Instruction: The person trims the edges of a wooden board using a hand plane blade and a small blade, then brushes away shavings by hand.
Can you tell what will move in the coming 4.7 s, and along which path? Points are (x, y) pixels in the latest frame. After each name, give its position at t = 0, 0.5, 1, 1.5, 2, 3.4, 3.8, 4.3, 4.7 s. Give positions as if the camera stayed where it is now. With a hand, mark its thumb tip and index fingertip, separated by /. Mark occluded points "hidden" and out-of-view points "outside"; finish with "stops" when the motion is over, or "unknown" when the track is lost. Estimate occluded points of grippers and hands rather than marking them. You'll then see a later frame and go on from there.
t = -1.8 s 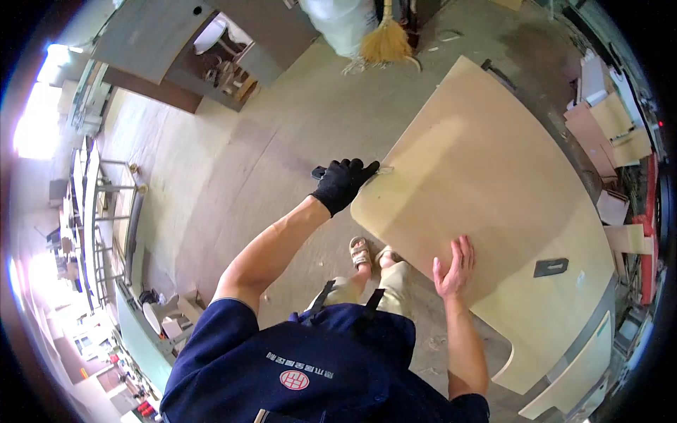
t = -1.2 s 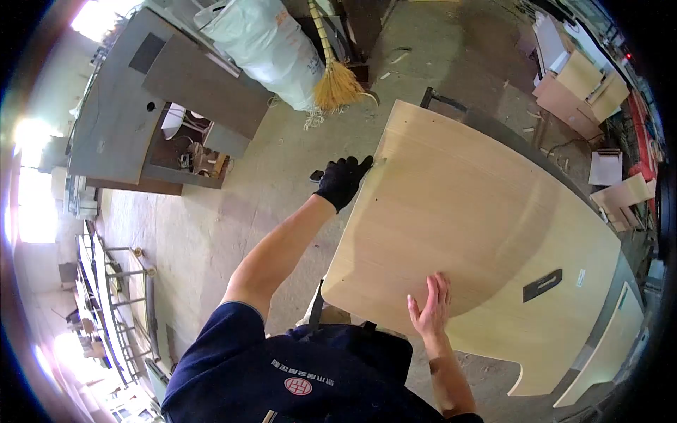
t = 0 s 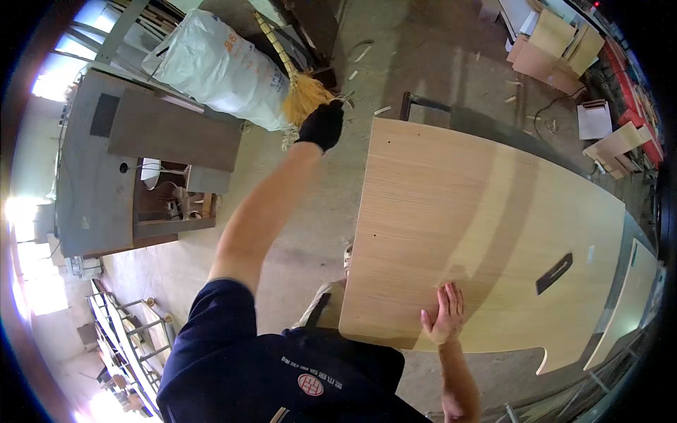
small utility knife: (332, 110) (286, 233) (281, 220) (277, 208) (344, 164) (350, 132) (339, 115) (314, 176) (301, 213)
left hand: (339, 113)/(339, 107) (293, 239)/(286, 231) (285, 267)/(290, 265) (274, 212)/(278, 212) (360, 171)/(366, 170) (365, 135)/(373, 132) (355, 115)/(365, 109) (300, 223)/(311, 214) (296, 217)/(299, 216)
right hand: (425, 311)/(442, 289) (424, 306)/(442, 287) (378, 135)/(392, 121) (371, 106)/(393, 86) (426, 187)/(451, 175) (424, 182)/(451, 173) (425, 183)/(449, 174) (374, 117)/(379, 113) (389, 91)/(393, 91)

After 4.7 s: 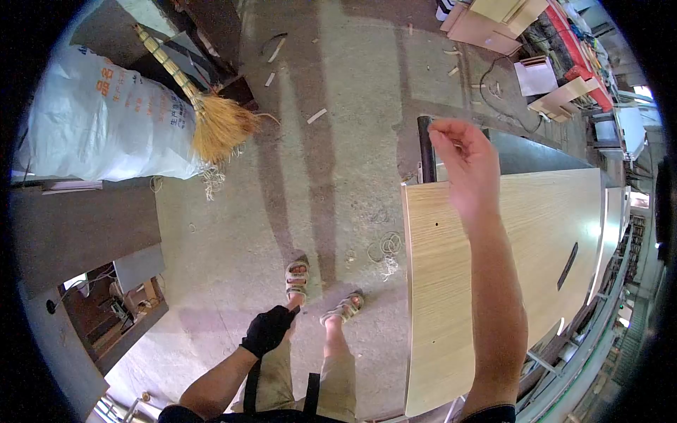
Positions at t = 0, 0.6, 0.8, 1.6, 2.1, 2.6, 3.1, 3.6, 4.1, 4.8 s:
small utility knife: (290, 315) (310, 283) (340, 256) (330, 178) (350, 244) (354, 214) (378, 323) (376, 358) (374, 362) (380, 359)
left hand: (287, 324)/(290, 320) (309, 291)/(315, 280) (370, 263)/(375, 247) (369, 173)/(367, 164) (378, 250)/(380, 241) (372, 206)/(382, 188) (415, 341)/(412, 328) (402, 369)/(422, 358) (405, 371)/(397, 360) (394, 358)/(404, 342)
right hand: (432, 136)/(432, 133) (481, 183)/(491, 169) (488, 234)/(506, 213) (488, 234)/(507, 212) (489, 235)/(507, 213) (490, 235)/(508, 213) (489, 236)/(508, 215) (490, 236)/(508, 218) (490, 235)/(509, 219) (471, 326)/(498, 300)

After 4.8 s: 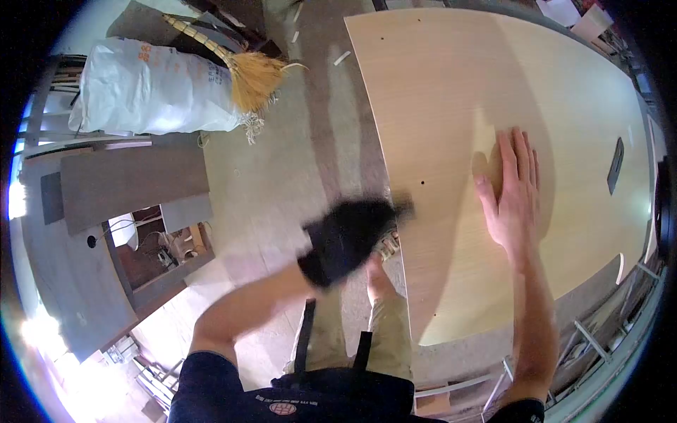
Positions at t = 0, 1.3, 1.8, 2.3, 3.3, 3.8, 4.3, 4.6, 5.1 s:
small utility knife: (360, 220) (373, 281) (379, 310) (387, 356) (405, 358) (432, 351) (455, 347) (498, 339) (561, 303)
left hand: (380, 221)/(393, 199) (399, 290)/(416, 271) (402, 313)/(420, 297) (413, 354)/(426, 346) (422, 347)/(414, 342) (437, 341)/(433, 336) (455, 337)/(450, 331) (508, 327)/(502, 320) (567, 294)/(567, 281)
right hand: (479, 174)/(506, 135) (477, 174)/(504, 137) (477, 173)/(503, 135) (475, 174)/(501, 135) (456, 224)/(471, 168) (457, 218)/(473, 162) (568, 244)/(568, 219) (566, 249)/(567, 219) (574, 245)/(571, 223)

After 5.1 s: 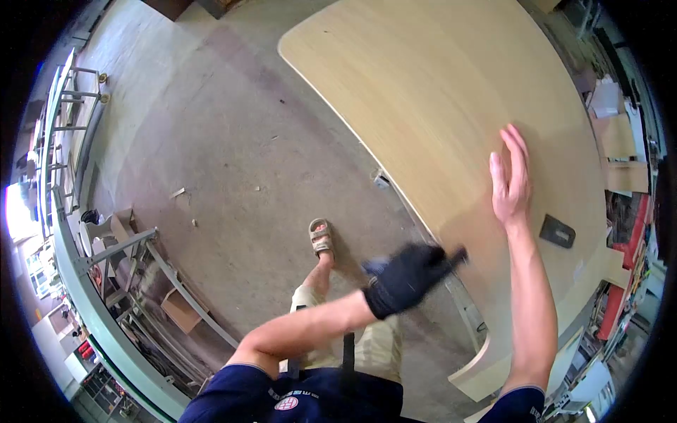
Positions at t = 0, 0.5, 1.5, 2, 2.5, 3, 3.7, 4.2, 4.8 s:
small utility knife: (413, 263) (437, 308) (453, 312) (463, 332) (460, 358) (467, 363) (460, 359) (436, 372) (453, 366)
left hand: (429, 258)/(443, 239) (462, 308)/(469, 294) (459, 311)/(480, 294) (466, 329)/(487, 320) (474, 360)/(484, 351) (475, 360)/(491, 355) (467, 368)/(481, 366) (441, 387)/(452, 387) (464, 373)/(467, 370)
right hand: (496, 156)/(506, 131) (520, 299)/(534, 280) (530, 301)/(536, 282) (544, 315)/(542, 295) (523, 335)/(540, 323) stops

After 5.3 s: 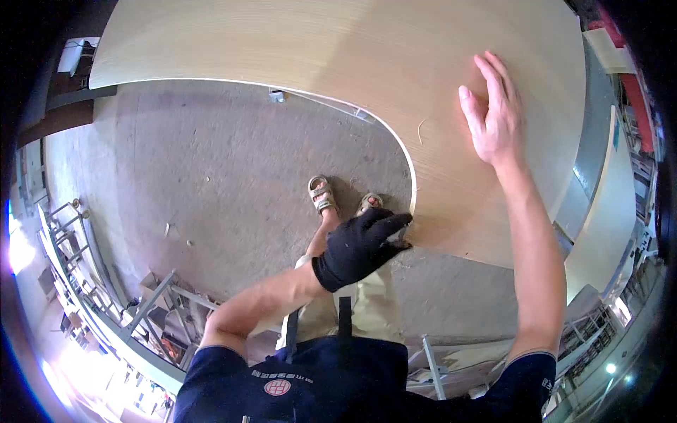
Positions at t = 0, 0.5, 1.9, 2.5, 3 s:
small utility knife: (389, 233) (394, 192) (249, 288) (457, 110) (568, 216)
left hand: (398, 238)/(407, 217) (417, 205)/(401, 192) (254, 275)/(274, 275) (429, 131)/(427, 100) outside
right hand: (465, 89)/(481, 59) (467, 91)/(484, 62) (391, 295)/(404, 239) (358, 199)/(355, 191) (569, 233)/(558, 232)

